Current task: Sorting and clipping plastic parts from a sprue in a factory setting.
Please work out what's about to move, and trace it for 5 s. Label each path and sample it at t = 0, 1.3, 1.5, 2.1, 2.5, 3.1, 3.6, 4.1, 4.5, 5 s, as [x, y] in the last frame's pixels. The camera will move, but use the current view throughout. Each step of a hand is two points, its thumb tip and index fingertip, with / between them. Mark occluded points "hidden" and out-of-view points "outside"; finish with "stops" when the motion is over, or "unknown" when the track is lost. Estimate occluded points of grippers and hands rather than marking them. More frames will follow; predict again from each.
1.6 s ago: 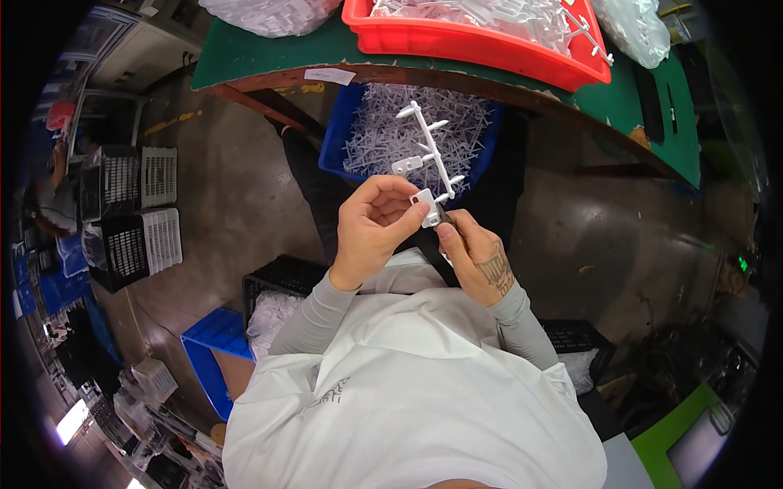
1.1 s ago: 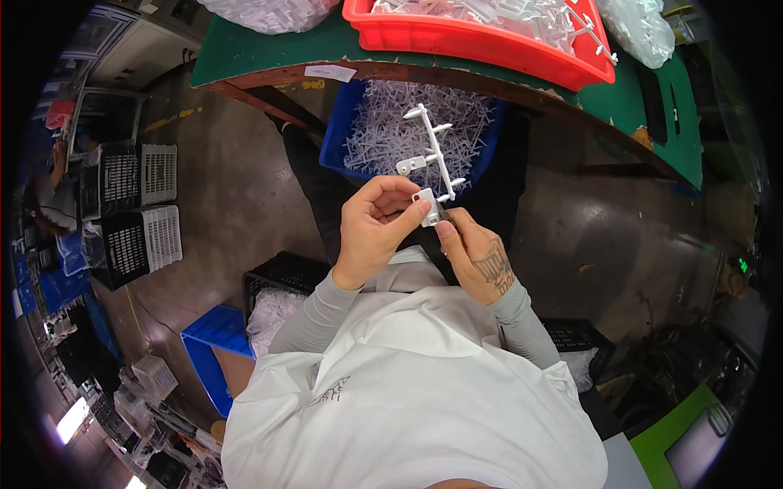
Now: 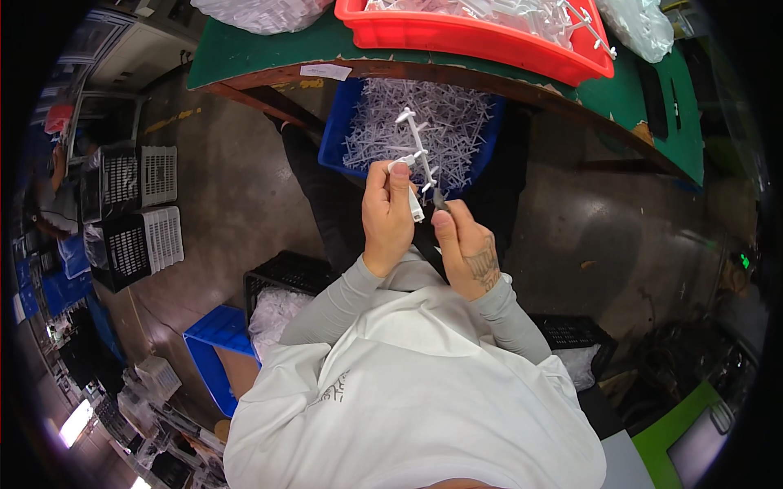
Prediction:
yellow-handled cutters: [440, 203] [439, 202] [438, 201] [432, 166] [469, 203] [467, 199] [471, 198] [464, 207] [507, 200] [523, 219]
white plastic sprue: [418, 145] [441, 169] [444, 170] hidden hidden hidden hidden hidden hidden hidden
white plastic sprue: hidden hidden hidden hidden hidden hidden hidden outside [482, 29] [507, 198]
white plastic sprue: hidden hidden hidden hidden hidden hidden hidden hidden [464, 24] [502, 185]
white rectangular plastic part: [415, 207] [414, 236] [417, 235] [272, 39] hidden hidden hidden hidden hidden hidden
left hand: [401, 166]/[409, 175] [416, 193]/[422, 208] [420, 192]/[424, 206] outside unknown
right hand: [438, 216]/[438, 210] [440, 211]/[438, 206] [441, 209]/[441, 202] [429, 177]/[451, 146] [456, 205]/[471, 184] [454, 201]/[467, 177] [454, 199]/[465, 174] [451, 197]/[457, 176] [489, 198]/[490, 173] [493, 210]/[503, 198]

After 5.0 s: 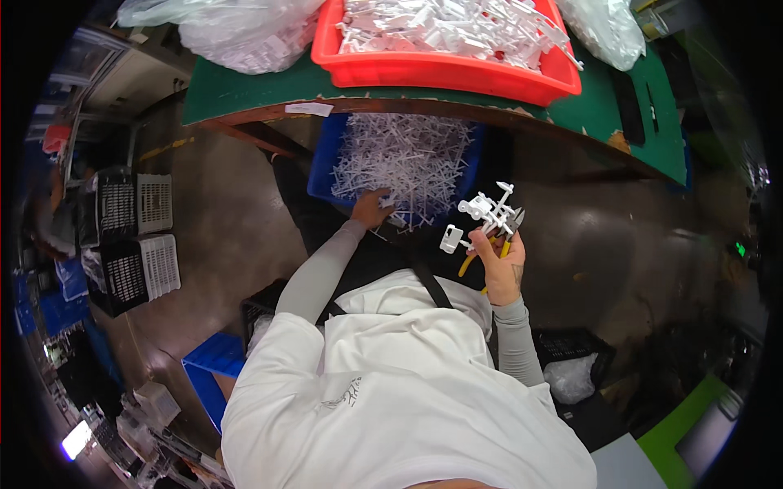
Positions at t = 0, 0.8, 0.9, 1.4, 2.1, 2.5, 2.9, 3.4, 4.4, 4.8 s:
yellow-handled cutters: [504, 240] [504, 233] [501, 232] [497, 232] [492, 218] [509, 92] [499, 152] [471, 218] [366, 183] [332, 57]
white plastic sprue: [487, 220] [486, 212] [484, 211] [480, 208] [458, 200] [405, 106] [410, 79] [446, 208] [320, 149] [282, 24]
white plastic sprue: [483, 208] [477, 191] [473, 189] [466, 192] [454, 179] [329, 106] [234, 109] [202, 267] stops
small white plastic part: hidden hidden [377, 161] [404, 112] hidden hidden hidden hidden hidden hidden
white rectangular plastic part: [451, 238] [449, 232] [446, 231] [442, 234] [428, 244] [403, 175] [365, 90] [420, 235] [346, 196] [312, 51]
left hand: [394, 204]/[389, 191] [377, 169]/[374, 162] [375, 162]/[374, 157] [377, 118]/[378, 106] [427, 238]/[425, 204] [395, 183]/[389, 157] [362, 84]/[369, 66] [419, 234]/[424, 222] [273, 235]/[276, 229] [235, 266]/[238, 266]
right hand: [474, 233]/[484, 221] [479, 225]/[486, 213] [476, 225]/[482, 213] [473, 227]/[475, 219] [470, 209]/[469, 199] [475, 80]/[467, 69] [479, 143]/[469, 134] [443, 227]/[449, 206] [350, 189]/[349, 183] [301, 45]/[306, 19]

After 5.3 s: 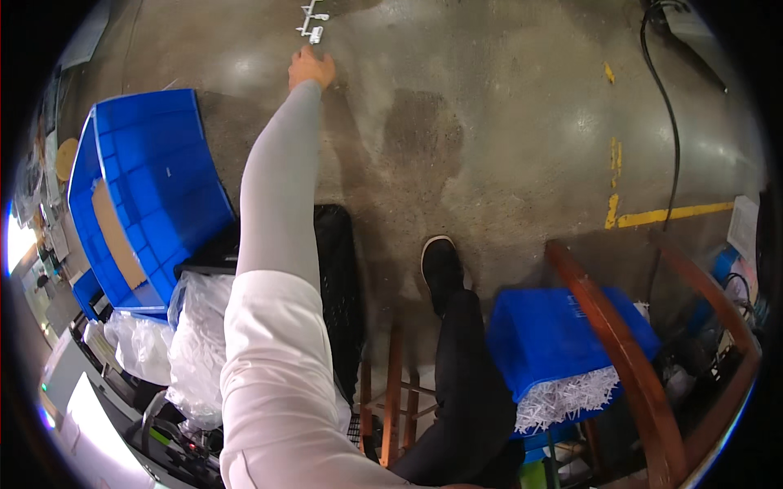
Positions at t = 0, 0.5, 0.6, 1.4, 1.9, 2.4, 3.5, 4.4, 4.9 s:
white plastic sprue: hidden hidden hidden outside outside [534, 488] outside outside outside
white plastic sprue: [310, 18] [338, 41] [330, 47] hidden hidden hidden hidden hidden hidden
left hand: [329, 59]/[313, 51] [332, 65]/[323, 48] [341, 77]/[333, 62] outside outside outside outside outside outside
right hand: [655, 409]/[656, 395] [635, 379]/[633, 369] [639, 384]/[637, 374] outside outside outside/[504, 485] outside outside outside

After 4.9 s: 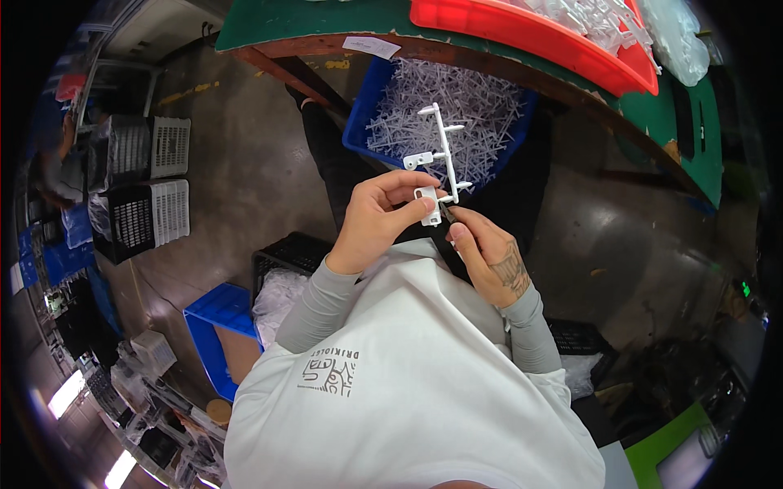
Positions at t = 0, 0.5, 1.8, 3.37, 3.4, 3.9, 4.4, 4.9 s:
yellow-handled cutters: [449, 216] [447, 218] [437, 188] [434, 164] [434, 166] [405, 139] stops
white plastic sprue: [445, 152] [436, 154] [424, 138] [414, 131] [415, 133] [391, 96] stops
white rectangular plastic part: [428, 205] [429, 209] [427, 175] [402, 196] [403, 198] [380, 184] [369, 190] [366, 186]
left hand: [431, 202]/[436, 180] [430, 205]/[435, 185] [409, 142]/[412, 143] [396, 154]/[408, 144] [398, 156]/[410, 146] [373, 133]/[389, 120] [361, 135]/[382, 122] [364, 131]/[386, 124]
right hand: [458, 230]/[451, 213] [454, 230]/[451, 215] [439, 193]/[437, 189] [433, 173]/[435, 154] [435, 174]/[437, 155] [416, 156]/[415, 131] stops

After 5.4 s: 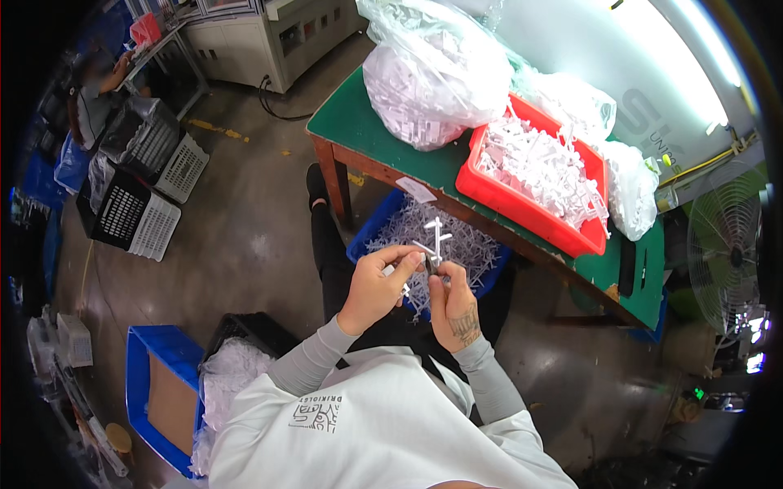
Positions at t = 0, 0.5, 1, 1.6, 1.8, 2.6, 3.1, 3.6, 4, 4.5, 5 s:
yellow-handled cutters: [431, 269] [420, 313] [435, 311] hidden hidden [448, 317] [507, 319] [470, 329] [472, 328] [454, 325] [446, 330]
white plastic sprue: [437, 241] [416, 282] [435, 288] hidden hidden hidden hidden hidden hidden hidden hidden
white plastic sprue: hidden hidden hidden hidden hidden hidden [544, 254] [453, 318] [472, 251] [471, 269] [462, 277]
white rectangular plastic part: hidden hidden hidden hidden hidden hidden hidden hidden [445, 287] [449, 306] [442, 316]
large clear bag of white parts: [433, 76] [433, 76] [446, 75] [428, 84] [425, 82] [441, 59] stops
left hand: [419, 252]/[424, 250] [461, 1]/[459, 0] [440, 8]/[436, 6] [455, 45]/[451, 46] [452, 13]/[447, 12] [508, 105]/[513, 106] [516, 251]/[523, 240] [438, 333]/[447, 326] [447, 284]/[449, 274] [452, 303]/[451, 291] [445, 312]/[445, 300]
right hand: [436, 280]/[442, 269] [415, 311]/[418, 306] [433, 313]/[436, 307] [429, 294]/[431, 290] [423, 300]/[426, 293] [440, 317]/[445, 308] [494, 318]/[501, 307] [454, 321]/[466, 305] [473, 330]/[468, 323] [458, 332]/[456, 320] [449, 336]/[446, 326]

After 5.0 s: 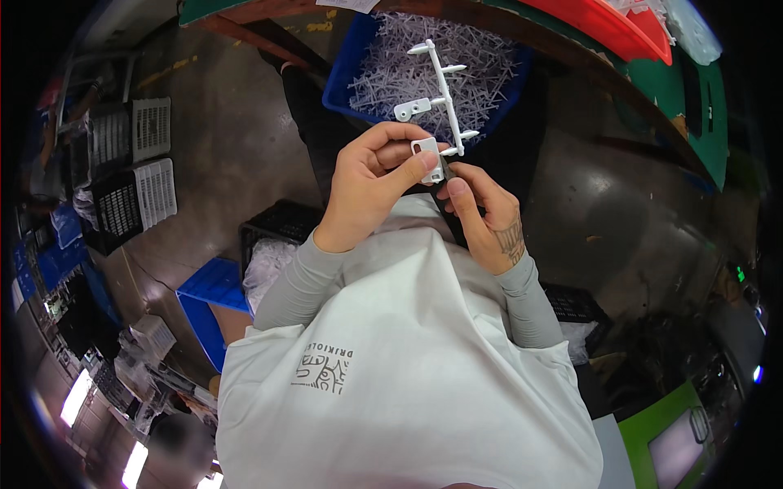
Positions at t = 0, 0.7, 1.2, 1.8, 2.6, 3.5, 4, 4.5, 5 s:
yellow-handled cutters: [448, 175] [440, 173] [448, 168] [447, 169] [454, 164] [441, 153] [448, 170] [473, 157] [499, 149]
white plastic sprue: [445, 97] [424, 93] [444, 114] [448, 123] [451, 124] hidden hidden hidden hidden
white rectangular plastic part: [428, 160] [420, 161] [419, 195] [424, 198] [426, 196] hidden hidden hidden hidden
left hand: [429, 155]/[429, 135] [398, 104]/[404, 108] [414, 134]/[429, 138] [423, 141]/[433, 142] [433, 143]/[441, 144] unknown
right hand: [452, 185]/[448, 169] [444, 182]/[440, 173] [452, 173]/[455, 137] [453, 179]/[462, 142] [453, 171]/[460, 157] [446, 143]/[439, 132] [451, 161]/[438, 156] [480, 156]/[468, 145] [494, 155]/[488, 133]

